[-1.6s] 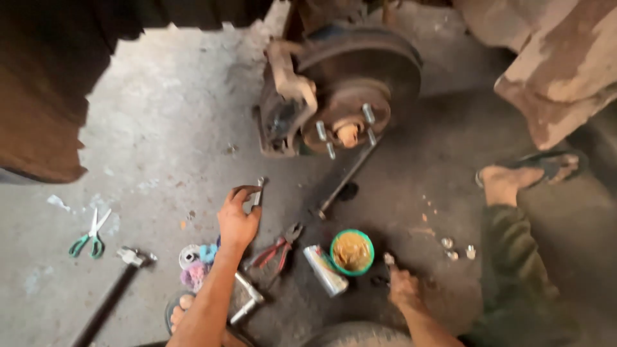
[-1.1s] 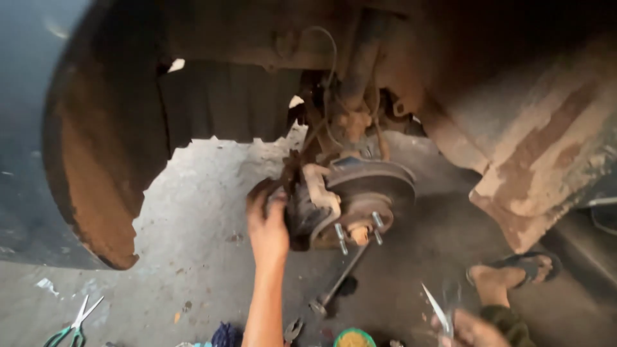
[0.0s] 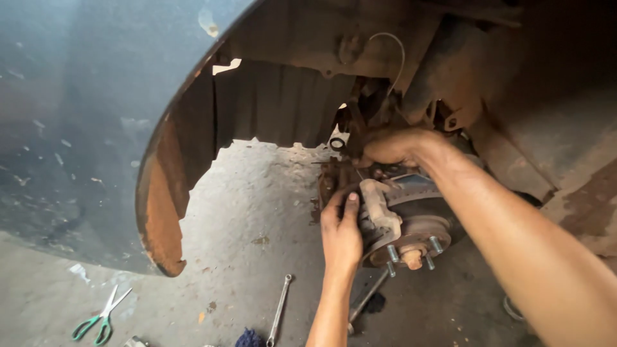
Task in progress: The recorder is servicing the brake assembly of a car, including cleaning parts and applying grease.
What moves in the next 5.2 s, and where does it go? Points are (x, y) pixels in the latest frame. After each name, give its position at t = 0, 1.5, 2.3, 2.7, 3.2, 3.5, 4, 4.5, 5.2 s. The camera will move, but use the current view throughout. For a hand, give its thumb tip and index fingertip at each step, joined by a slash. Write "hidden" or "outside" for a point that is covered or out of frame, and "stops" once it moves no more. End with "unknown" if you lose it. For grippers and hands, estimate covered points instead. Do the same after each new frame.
black-handled scissors: (345, 144) (344, 139) (353, 146) (353, 148) (371, 87) (390, 133) outside outside outside
left hand: (352, 195)/(351, 185) (353, 192)/(355, 187) (357, 193)/(346, 179) (356, 195)/(347, 186) (359, 196)/(349, 184) (362, 201)/(357, 180) (403, 312)/(395, 287) outside/(415, 346) (394, 309)/(376, 296)
right hand: (358, 163)/(355, 166) (355, 156)/(356, 154) (346, 163)/(351, 153) (360, 177)/(361, 170) (376, 115)/(379, 102) (383, 136)/(394, 118) outside outside outside

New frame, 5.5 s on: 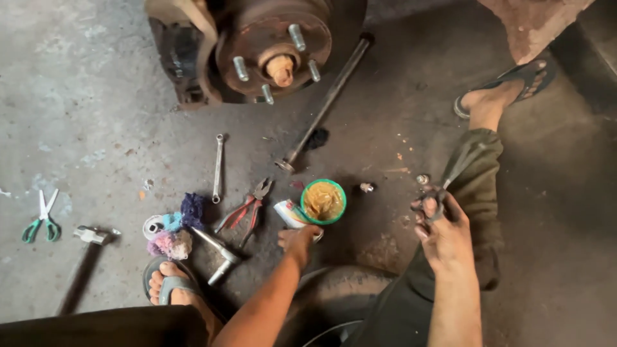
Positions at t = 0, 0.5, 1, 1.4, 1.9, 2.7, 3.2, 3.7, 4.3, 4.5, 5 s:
black-handled scissors: (442, 191) (422, 186) (313, 256) (314, 269) (294, 295) (298, 309) (295, 301) (301, 298) (307, 296) stops
cut aluminium drink can: (297, 219) (280, 180) (169, 191) (100, 200) (119, 210) (130, 217) (106, 221) (110, 219) (113, 219) (108, 220) (96, 234)
left hand: (315, 224)/(286, 229) (273, 201)/(252, 167) (136, 233)/(202, 148) (158, 206)/(189, 118) (181, 210)/(202, 146) (188, 222)/(211, 151) (187, 222)/(207, 151) (186, 219)/(206, 148) (193, 213)/(204, 150) (191, 213)/(205, 149) (189, 222)/(209, 156)
right hand: (429, 200)/(426, 190) (404, 209)/(407, 187) (316, 300)/(304, 249) (323, 323)/(303, 274) (306, 341)/(286, 296) (312, 346)/(288, 302) outside/(288, 302) outside/(291, 304) (309, 342)/(295, 306) (310, 337)/(297, 305) (304, 344)/(297, 305)

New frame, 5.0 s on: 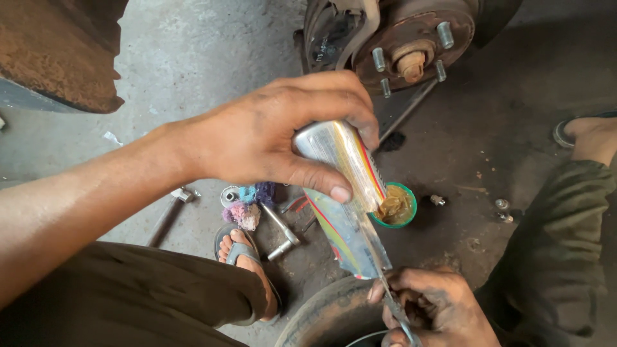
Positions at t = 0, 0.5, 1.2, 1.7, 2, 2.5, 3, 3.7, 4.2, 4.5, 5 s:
black-handled scissors: (389, 294) (387, 292) (377, 289) (387, 311) (364, 304) (348, 301) (375, 240) (383, 227) (392, 222) (391, 223) (395, 227)
cut aluminium drink can: (343, 193) (344, 194) (337, 194) (285, 222) (288, 238) (286, 232) (359, 156) (400, 142) (409, 149) (407, 151) (413, 150)
left hand: (344, 200)/(368, 144) (346, 207)/(374, 148) (338, 198)/(369, 139) (362, 162)/(358, 173) (375, 197)/(373, 202) (376, 219)/(407, 209) (376, 180)/(320, 116) (363, 153)/(372, 122) (368, 164)/(376, 133) (363, 164)/(372, 133) (367, 166)/(378, 133)
right hand: (383, 338)/(378, 299) (377, 335)/(374, 299) (388, 324)/(376, 301) (402, 325)/(381, 319) (375, 322)/(366, 308) (363, 313)/(352, 312) (358, 274)/(360, 248) (368, 258)/(370, 232) (382, 252)/(376, 224) (377, 251)/(377, 228) (377, 256)/(382, 233)

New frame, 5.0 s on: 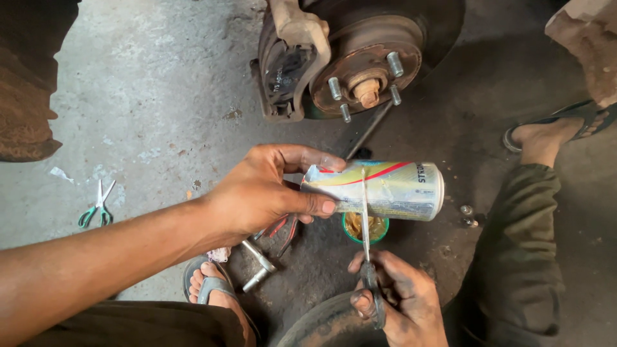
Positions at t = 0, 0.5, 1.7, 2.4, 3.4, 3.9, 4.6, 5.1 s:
black-handled scissors: (367, 262) (366, 269) (384, 214) (459, 202) (376, 234) (397, 226) (353, 255) (354, 258)
cut aluminium drink can: (376, 190) (372, 199) (333, 269) (400, 258) (299, 251) stops
thin aluminium strip: hidden hidden (313, 252) (314, 235) (338, 220) (346, 198) (350, 215) (345, 219)
left hand: (330, 209)/(341, 170) (331, 219)/(344, 166) (311, 258)/(361, 127) (295, 237)/(329, 156) (328, 234)/(333, 150) (341, 217)/(337, 182) (345, 218)/(345, 219) (341, 226)/(336, 228)
right hand: (351, 297)/(355, 269) (352, 303)/(351, 270) (346, 256)/(360, 198) (413, 231)/(428, 195) (329, 249)/(347, 225) (335, 232)/(358, 219) (326, 278)/(335, 241) (328, 283)/(335, 248)

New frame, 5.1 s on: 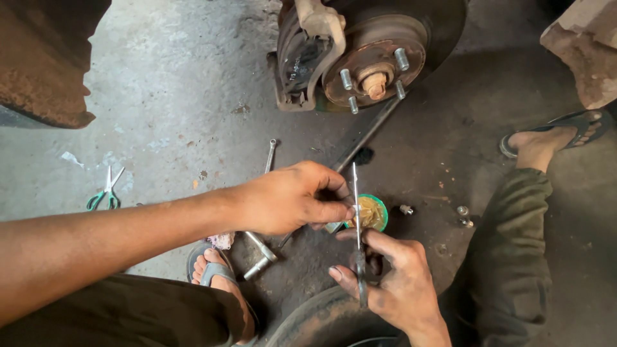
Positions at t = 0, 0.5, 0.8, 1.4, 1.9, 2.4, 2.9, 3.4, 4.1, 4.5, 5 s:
black-handled scissors: (360, 249) (399, 237) (416, 219) (431, 221) (420, 209) (399, 217) (391, 232) (431, 195) (351, 238) (352, 236) (356, 239)
thin aluminium strip: (353, 209) (365, 219) (365, 214) (365, 203) (359, 197) (341, 225) (349, 245) (363, 225) (369, 174) stops
left hand: (349, 215)/(344, 219) (359, 222)/(358, 225) (341, 254)/(362, 240) (364, 243)/(355, 221) (354, 220)/(351, 217) (341, 195)/(345, 216) (341, 234)/(332, 226) (346, 251)/(341, 237) (359, 201)/(345, 198) (359, 198)/(341, 201) (356, 199)/(351, 194)
right hand: (333, 271)/(341, 239) (355, 253)/(367, 239) (379, 242)/(382, 220) (372, 236)/(394, 212) (364, 224)/(382, 203) (369, 237)/(381, 208) (384, 263)/(387, 215) (373, 229)/(384, 196) (316, 258)/(339, 225) (320, 253)/(341, 226) (328, 265)/(339, 241)

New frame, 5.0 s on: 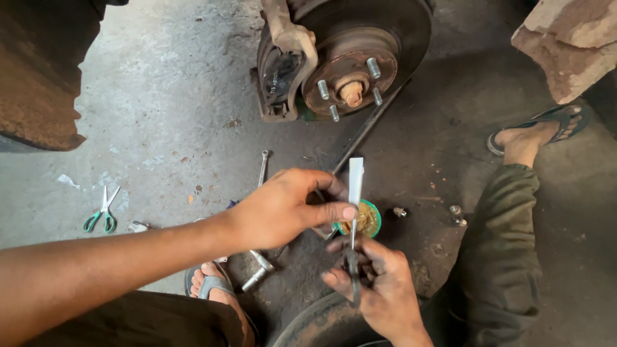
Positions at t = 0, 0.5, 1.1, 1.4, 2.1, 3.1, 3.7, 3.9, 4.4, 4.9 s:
black-handled scissors: (353, 249) (351, 258) (350, 257) (351, 258) (348, 260) (349, 261) (341, 266) (346, 263) stops
thin aluminium strip: (356, 184) (339, 195) (335, 192) (334, 192) (332, 194) (330, 190) (330, 187) (327, 183) (326, 198) (332, 206)
left hand: (349, 210)/(345, 206) (335, 214)/(360, 198) (330, 212)/(355, 197) (327, 207)/(353, 191) (326, 212)/(352, 196) (325, 207)/(352, 190) (325, 202)/(347, 185) (323, 202)/(345, 185) (322, 216)/(344, 199) (329, 227)/(352, 210)
right hand: (326, 276)/(337, 251) (343, 307)/(331, 273) (339, 304)/(332, 273) (340, 305)/(333, 274) (353, 314)/(330, 275) (342, 313)/(330, 279) (328, 320)/(318, 271) (354, 315)/(335, 275) (365, 324)/(343, 284) (370, 319)/(349, 264)

